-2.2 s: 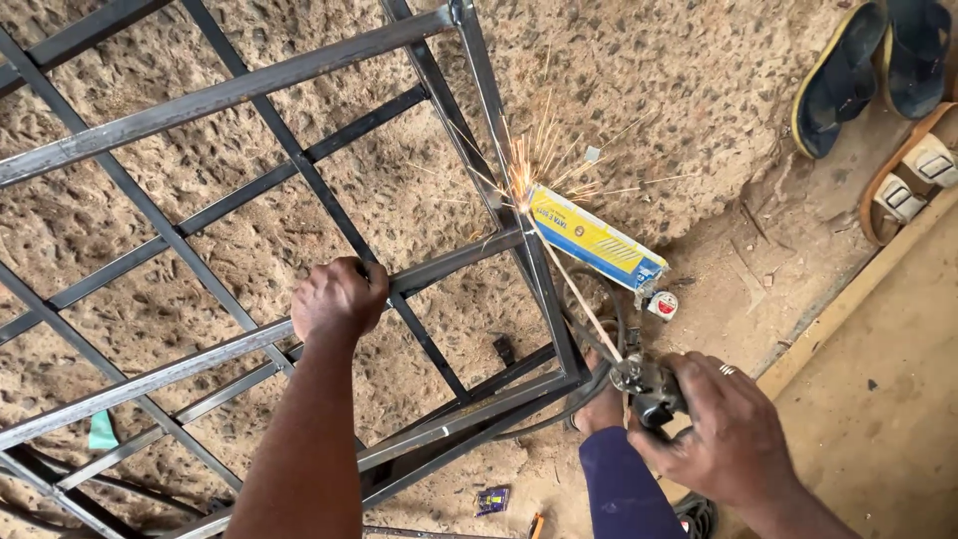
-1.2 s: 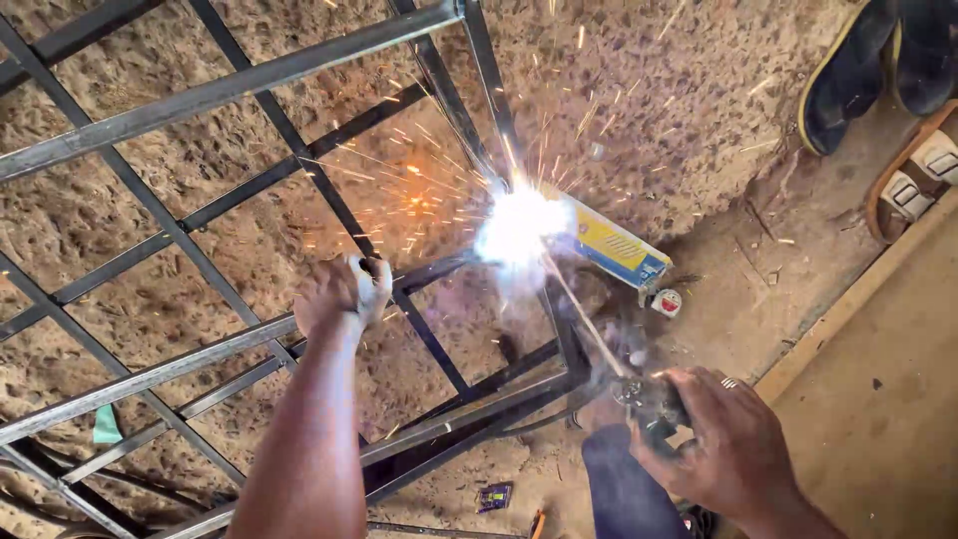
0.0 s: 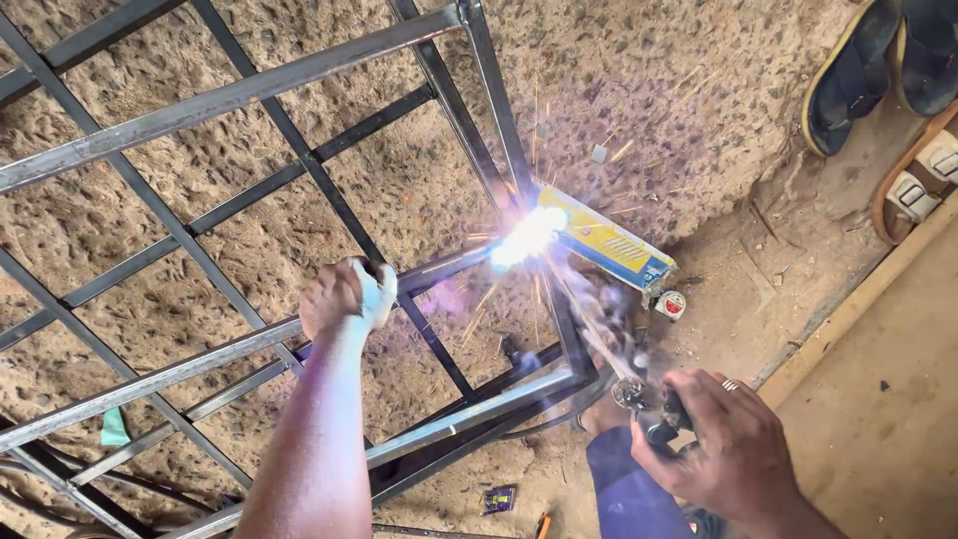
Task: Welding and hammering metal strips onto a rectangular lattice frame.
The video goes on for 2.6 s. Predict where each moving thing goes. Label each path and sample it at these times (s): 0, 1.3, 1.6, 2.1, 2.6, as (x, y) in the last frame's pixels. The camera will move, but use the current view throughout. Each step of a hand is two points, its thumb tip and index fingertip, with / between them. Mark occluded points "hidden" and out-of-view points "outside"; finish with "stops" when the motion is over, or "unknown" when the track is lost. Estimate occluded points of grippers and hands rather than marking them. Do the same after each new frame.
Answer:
black welding electrode holder with rod: (656, 410) (659, 420) (656, 425) (655, 416) (751, 424)
left hand: (380, 263)/(359, 284) (381, 264)/(358, 276) (380, 259)/(361, 269) (383, 260)/(359, 269) (374, 246)/(341, 252)
right hand: (639, 431)/(668, 379) (639, 434)/(668, 391) (635, 437)/(668, 385) (635, 434)/(666, 384) (673, 438)/(726, 404)

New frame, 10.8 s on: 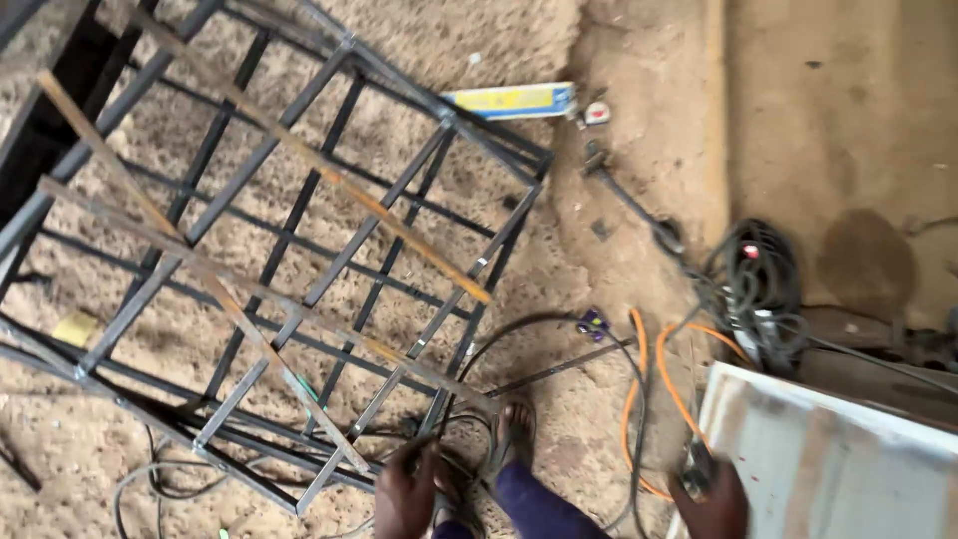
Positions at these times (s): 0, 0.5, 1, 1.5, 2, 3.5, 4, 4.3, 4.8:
black welding electrode holder with rod: hidden (621, 284) (609, 309) stops
rusty orange flat metal strip: (311, 157) (311, 157) (308, 182) (289, 158) (331, 208) (316, 184) (304, 172) (305, 169) (313, 178)
left hand: (430, 452)/(423, 441) (372, 245)/(356, 233) (366, 212)/(366, 217) (349, 192)/(355, 189) (359, 217)/(364, 222) (376, 215)/(378, 220) (371, 209)/(371, 212) (368, 209)/(371, 211) (370, 214)/(366, 222)

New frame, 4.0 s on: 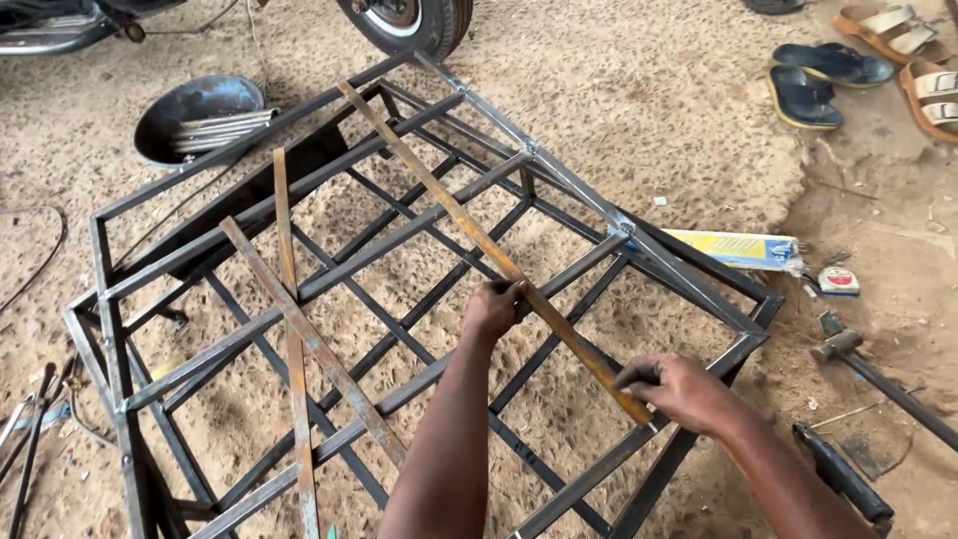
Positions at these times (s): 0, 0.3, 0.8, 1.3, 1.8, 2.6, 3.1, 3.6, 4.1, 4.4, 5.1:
black welding electrode holder with rod: (841, 473) (841, 473) (841, 473) (841, 473) (841, 473) (818, 454) (826, 488) outside outside outside outside
rusty orange flat metal strip: (476, 235) (478, 232) (481, 243) (467, 218) (469, 218) (468, 215) (469, 217) (467, 224) (480, 239) (474, 252) (493, 256)
left hand: (523, 285)/(522, 292) (521, 283)/(523, 289) (520, 291)/(514, 302) (546, 316)/(515, 319) (550, 320)/(518, 309) (556, 318)/(499, 303) (556, 318)/(491, 293) (560, 320)/(502, 283) (563, 323)/(508, 282) (548, 330)/(496, 293) (557, 324)/(513, 286)
right hand: (630, 393)/(621, 388) (629, 390)/(619, 385) (612, 391)/(610, 379) (609, 385)/(598, 379) (610, 388)/(601, 379) (814, 465)/(842, 462) (829, 518)/(843, 513) outside outside outside outside

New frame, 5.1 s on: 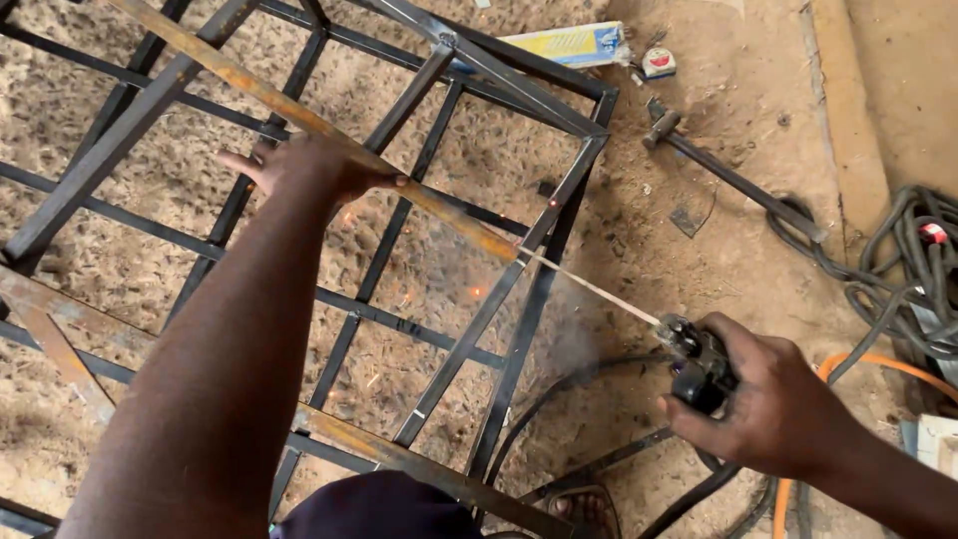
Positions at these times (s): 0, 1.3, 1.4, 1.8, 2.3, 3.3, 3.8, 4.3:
black welding electrode holder with rod: (696, 361) (680, 370) (680, 370) (679, 363) (676, 365) (672, 376) (657, 388) (655, 390)
rusty orange flat metal strip: (284, 105) (301, 115) (300, 117) (298, 108) (296, 110) (294, 101) (303, 120) (295, 121)
left hand: (407, 178)/(332, 142) (402, 180)/(324, 125) (404, 180)/(327, 124) (404, 178)/(328, 124) (404, 173)/(322, 121) (404, 172)/(325, 122) (407, 190)/(303, 119) (399, 181)/(331, 138)
right hand: (663, 411)/(686, 358) (649, 413)/(675, 375) (646, 413)/(673, 371) (648, 406)/(677, 369) (637, 408)/(665, 361) (641, 422)/(655, 364) (634, 432)/(644, 378) (621, 429)/(642, 378)

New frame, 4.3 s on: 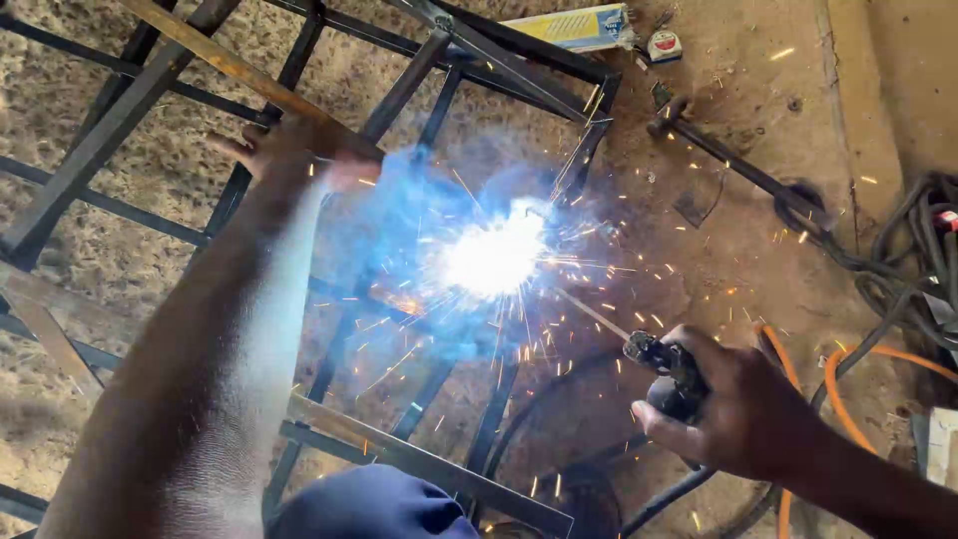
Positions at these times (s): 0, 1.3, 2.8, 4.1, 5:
black welding electrode holder with rod: (671, 371) (669, 356) (642, 363) (786, 514) outside
rusty orange flat metal strip: (287, 100) (280, 91) (270, 102) (218, 22) (218, 22)
left hand: (399, 163)/(325, 118) (398, 170)/(318, 131) (389, 178)/(308, 136) (436, 461)/(407, 415) outside
right hand: (636, 411)/(656, 360) (635, 395)/(654, 356) (612, 403)/(628, 354) (720, 519)/(758, 501) outside

